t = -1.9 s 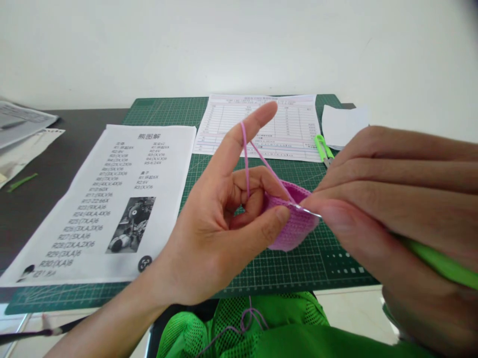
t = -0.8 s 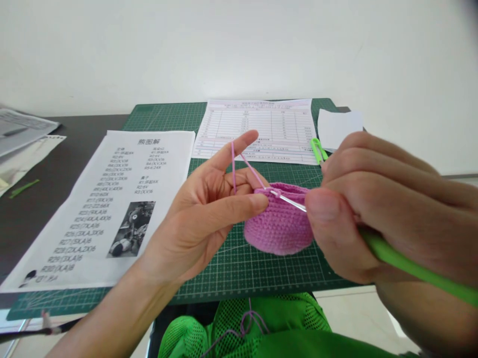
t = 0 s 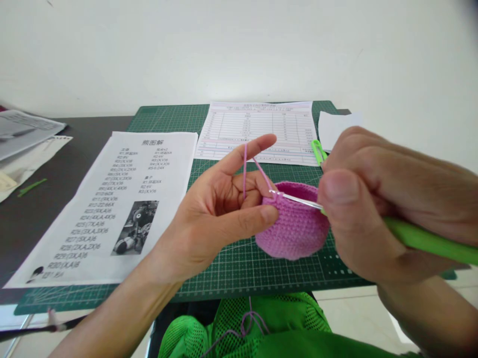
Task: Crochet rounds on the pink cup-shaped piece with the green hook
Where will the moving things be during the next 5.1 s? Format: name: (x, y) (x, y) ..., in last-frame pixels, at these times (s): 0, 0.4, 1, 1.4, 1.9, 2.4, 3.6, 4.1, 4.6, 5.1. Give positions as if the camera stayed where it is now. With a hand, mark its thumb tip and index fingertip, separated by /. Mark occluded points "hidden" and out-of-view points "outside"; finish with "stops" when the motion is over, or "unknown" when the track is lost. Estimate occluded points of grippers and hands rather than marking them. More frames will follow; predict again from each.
pink cup-shaped crochet piece: (292, 223) (287, 215) (278, 210) (279, 208) (275, 208) (271, 209) (288, 229) (284, 214) (288, 223) (288, 223)
green-handled crochet hook: hidden (385, 218) (370, 228) (365, 235) (356, 240) (349, 246) hidden (374, 224) hidden hidden
left hand: (282, 212)/(276, 141) (281, 200)/(269, 132) (284, 198)/(257, 129) (285, 192)/(255, 121) (289, 195)/(249, 116) (288, 198)/(240, 125) (279, 205)/(283, 147) (295, 214)/(233, 89) (290, 210)/(247, 100) (286, 211)/(257, 109)
right hand: (311, 161)/(358, 230) (296, 160)/(349, 225) (288, 158)/(315, 217) (299, 158)/(298, 213) (300, 164)/(318, 224) (274, 161)/(310, 216) unknown

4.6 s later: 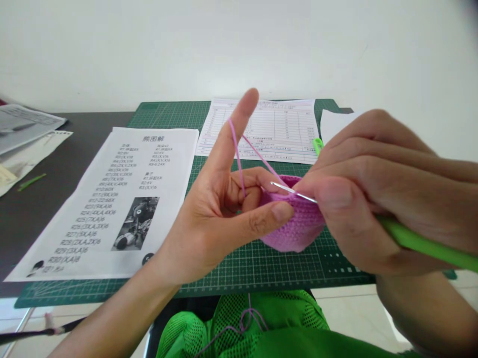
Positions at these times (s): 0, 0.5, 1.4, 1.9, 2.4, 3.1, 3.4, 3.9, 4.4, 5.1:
pink cup-shaped crochet piece: (293, 219) (292, 219) (291, 232) (293, 227) (291, 231) (276, 208) (266, 208) (281, 223) (290, 223) (270, 215)
green-handled crochet hook: hidden hidden hidden hidden hidden (362, 258) (338, 256) hidden hidden (353, 261)
left hand: (295, 206)/(252, 95) (291, 207)/(263, 104) (292, 217)/(277, 117) (293, 222)/(272, 118) (295, 223)/(276, 121) (290, 205)/(254, 107) (287, 190)/(249, 115) (277, 194)/(267, 128) (284, 209)/(275, 129) (292, 196)/(255, 132)

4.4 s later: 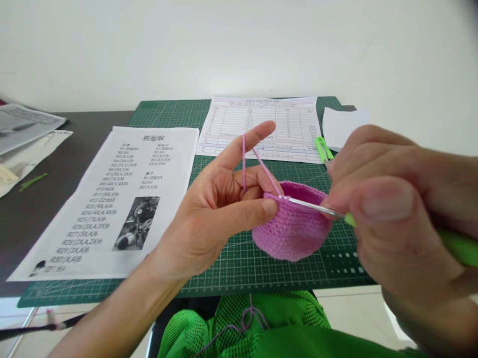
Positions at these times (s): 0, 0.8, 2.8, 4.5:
pink cup-shaped crochet piece: (292, 224) (272, 215) (278, 203) hidden
left hand: (286, 210)/(276, 127) (294, 196)/(256, 130) (304, 233)/(223, 77) unknown

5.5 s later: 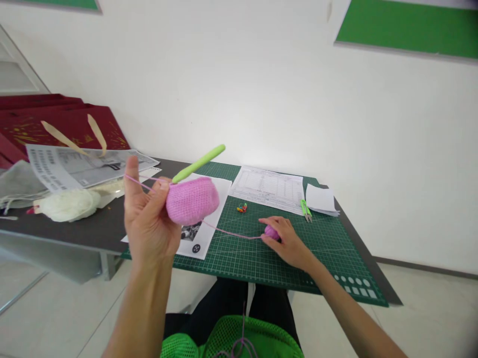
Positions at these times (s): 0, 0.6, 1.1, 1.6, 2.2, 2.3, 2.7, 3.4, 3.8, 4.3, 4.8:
pink cup-shaped crochet piece: (192, 200) (157, 125) (149, 134) (142, 143) (202, 180) (209, 185) (247, 216) (299, 319) (304, 310) (316, 315) (321, 319)
green-handled crochet hook: (197, 164) (147, 71) (136, 86) (126, 98) (215, 142) (228, 151) (284, 196) (315, 312) (321, 314) (390, 326) (398, 336)
small pink yarn ball: (272, 232) (363, 257) (406, 242) (449, 227) (288, 210) (288, 212) (292, 218) (286, 215) stops
left hand: (170, 180)/(140, 155) (75, 87)/(79, 83) unknown
right hand: (263, 234)/(262, 222) (362, 247)/(343, 241) unknown

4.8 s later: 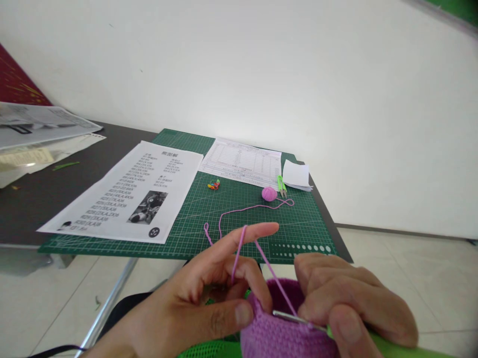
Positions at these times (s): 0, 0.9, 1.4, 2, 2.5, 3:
pink cup-shaped crochet piece: (285, 323) (299, 321) (312, 335) (314, 356) outside (298, 350)
green-handled crochet hook: (377, 343) (374, 344) (400, 353) hidden outside (302, 346)
left hand: (258, 313)/(273, 227) (300, 329)/(288, 220) (305, 304)/(275, 200) (305, 322)/(266, 204) outside/(267, 220) (306, 341)/(267, 223)
right hand: (341, 300)/(308, 335) (307, 284)/(309, 322) (346, 298)/(323, 330) (334, 313)/(314, 334) unknown

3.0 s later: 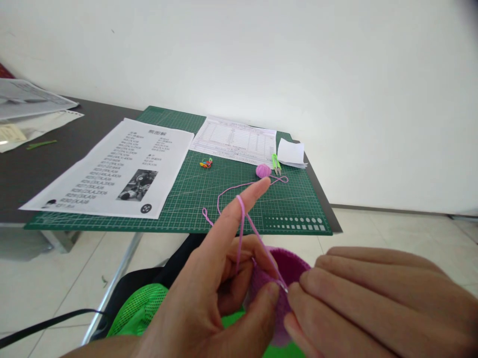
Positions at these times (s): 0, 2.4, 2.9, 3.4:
pink cup-shaped crochet piece: (281, 291) (268, 324) (280, 325) (268, 313)
green-handled crochet hook: (286, 289) (316, 349) (324, 340) (333, 330)
left hand: (289, 285)/(255, 187) (264, 301)/(249, 205) (276, 314)/(257, 208) (271, 286)/(245, 198)
right hand: (277, 307)/(294, 319) outside unknown

